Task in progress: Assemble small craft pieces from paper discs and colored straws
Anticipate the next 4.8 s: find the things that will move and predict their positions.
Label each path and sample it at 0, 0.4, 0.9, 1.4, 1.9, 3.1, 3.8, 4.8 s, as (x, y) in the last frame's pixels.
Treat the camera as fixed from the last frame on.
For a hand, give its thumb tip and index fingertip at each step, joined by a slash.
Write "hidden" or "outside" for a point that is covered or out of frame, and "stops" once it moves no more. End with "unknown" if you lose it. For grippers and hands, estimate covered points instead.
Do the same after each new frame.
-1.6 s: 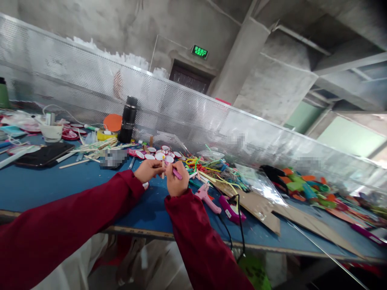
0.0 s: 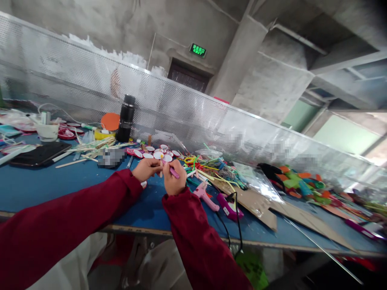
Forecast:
left hand: (166, 168)/(161, 172) (166, 169)/(161, 172) (166, 169)/(161, 172) (166, 169)/(162, 173) (165, 170)/(160, 173) (167, 163)/(162, 171) stops
right hand: (168, 163)/(168, 170) (168, 163)/(168, 171) (168, 163)/(168, 170) (168, 163)/(168, 170) (167, 162)/(168, 169) (171, 162)/(169, 158) stops

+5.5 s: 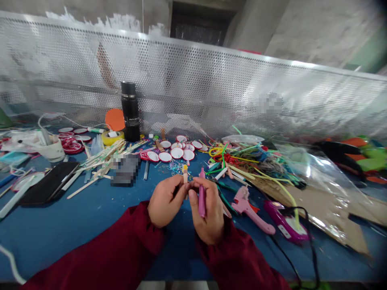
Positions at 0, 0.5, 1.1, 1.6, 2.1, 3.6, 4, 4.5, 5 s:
pink marker pen: (202, 195) (208, 198) (207, 204) (205, 205) (205, 205) stops
right hand: (192, 192)/(194, 180) (200, 197)/(198, 175) (201, 195)/(200, 185) (197, 194)/(197, 195) stops

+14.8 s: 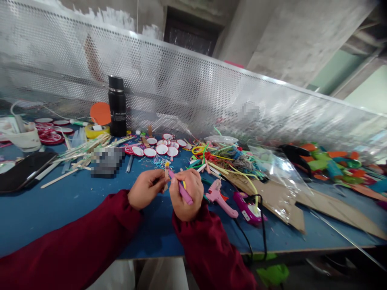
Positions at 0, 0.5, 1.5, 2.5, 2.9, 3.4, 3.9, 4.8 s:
pink marker pen: (181, 188) (181, 187) (179, 182) (190, 173) (183, 173) stops
left hand: (170, 178)/(164, 188) (170, 178)/(164, 188) (169, 176)/(165, 181) (170, 168)/(170, 170) (173, 170)/(172, 170) (175, 171)/(170, 174) stops
right hand: (175, 179)/(174, 180) (177, 178)/(175, 180) (173, 175)/(173, 170) (184, 163)/(183, 165) (177, 165)/(178, 165) (179, 164)/(179, 168) stops

